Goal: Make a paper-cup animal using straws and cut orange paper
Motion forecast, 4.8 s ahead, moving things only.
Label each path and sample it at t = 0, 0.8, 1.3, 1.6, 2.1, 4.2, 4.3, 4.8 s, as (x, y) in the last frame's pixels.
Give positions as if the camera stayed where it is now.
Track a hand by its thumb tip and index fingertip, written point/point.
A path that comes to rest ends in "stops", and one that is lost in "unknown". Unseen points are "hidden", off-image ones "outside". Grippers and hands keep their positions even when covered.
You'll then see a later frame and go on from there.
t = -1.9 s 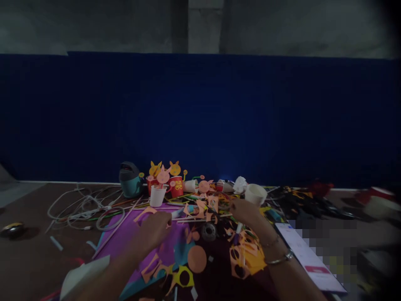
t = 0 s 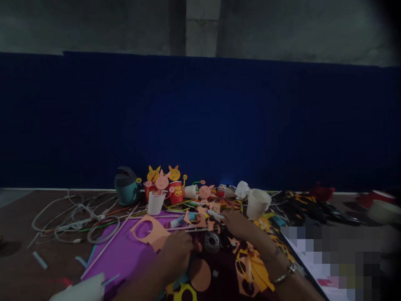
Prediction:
white marker with teal end: hidden hidden hidden hidden hidden (196, 191) (201, 193) (193, 218)
white pen with dark tip: (215, 215) (199, 221) stops
right hand: (224, 217)/(221, 220) (213, 228)/(201, 220) (209, 220)/(201, 214) (200, 204)/(199, 206) (201, 199)/(199, 196) (200, 195)/(197, 194) (204, 195)/(200, 196) (200, 212)/(197, 218)

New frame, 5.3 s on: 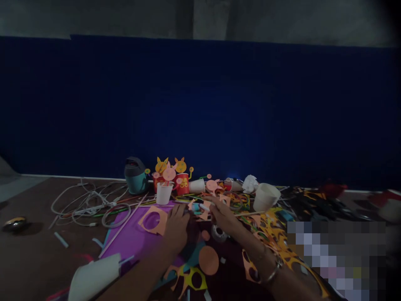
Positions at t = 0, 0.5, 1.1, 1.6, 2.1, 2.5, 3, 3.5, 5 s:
white marker with teal end: (203, 207) (211, 245) (216, 229) (211, 232) stops
left hand: (188, 224)/(196, 218) (187, 231)/(197, 229) (183, 234)/(193, 230) (185, 235)/(191, 229) (184, 233)/(191, 229) stops
right hand: (210, 207)/(203, 200) (198, 237)/(203, 232) (202, 223)/(201, 227) (198, 230)/(202, 232) (199, 231)/(203, 235) stops

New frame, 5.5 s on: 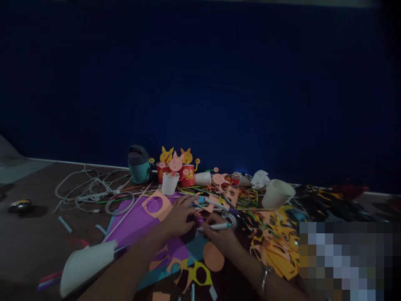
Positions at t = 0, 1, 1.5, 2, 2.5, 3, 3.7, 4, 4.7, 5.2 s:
white marker with teal end: (216, 227) (217, 229) (217, 228) (228, 221) (223, 223) (225, 221) (221, 225) stops
right hand: (204, 224)/(208, 230) (204, 227)/(208, 233) (203, 226)/(208, 232) (214, 214)/(219, 222) (211, 214)/(212, 220) (212, 213)/(216, 224) (210, 221)/(215, 226) (209, 222)/(214, 227) (209, 220)/(212, 226) (210, 218)/(213, 224)

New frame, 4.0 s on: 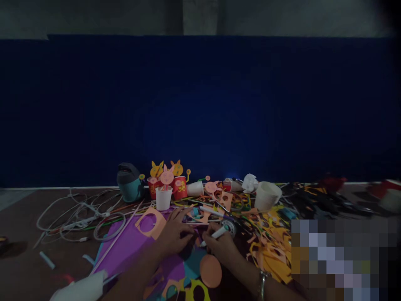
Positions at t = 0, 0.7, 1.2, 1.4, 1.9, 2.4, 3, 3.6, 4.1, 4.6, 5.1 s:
white marker with teal end: (216, 235) (215, 234) (216, 234) (216, 234) (217, 234) (217, 235) (217, 234) (217, 234) (217, 234) (222, 232) (225, 229)
left hand: (189, 236)/(196, 236) (188, 236)/(196, 236) (187, 236)/(196, 236) (189, 235)/(196, 235) (190, 235)/(196, 235) (190, 235)/(196, 235) (190, 235)/(196, 235) (190, 235)/(196, 234) (189, 235)/(195, 235) (186, 241)/(197, 237) (189, 246)/(198, 246)
right hand: (204, 235)/(209, 239) (203, 232)/(207, 238) (204, 230)/(208, 237) (204, 231)/(209, 238) (204, 234)/(209, 239) (204, 232)/(209, 238) (203, 233)/(209, 238) (204, 235)/(209, 239) (205, 229)/(210, 235) (210, 222)/(211, 229) (213, 218)/(213, 226)

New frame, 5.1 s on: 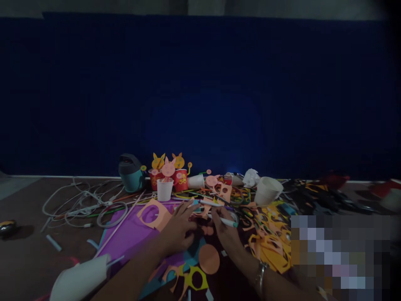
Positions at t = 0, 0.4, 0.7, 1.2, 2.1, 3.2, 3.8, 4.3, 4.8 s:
white marker with teal end: (224, 221) (223, 223) (218, 222) (212, 230) (215, 226) (216, 227) stops
left hand: (189, 235)/(198, 236) (190, 237)/(202, 236) (191, 235)/(201, 235) (189, 229)/(194, 226) (186, 233)/(196, 230) stops
right hand: (213, 210)/(213, 218) (212, 211)/(211, 217) (207, 220)/(207, 216) (206, 231)/(200, 222) (205, 220)/(204, 220) (204, 223)/(209, 229) (204, 224)/(208, 230) (202, 226)/(206, 232) (204, 229)/(208, 233)

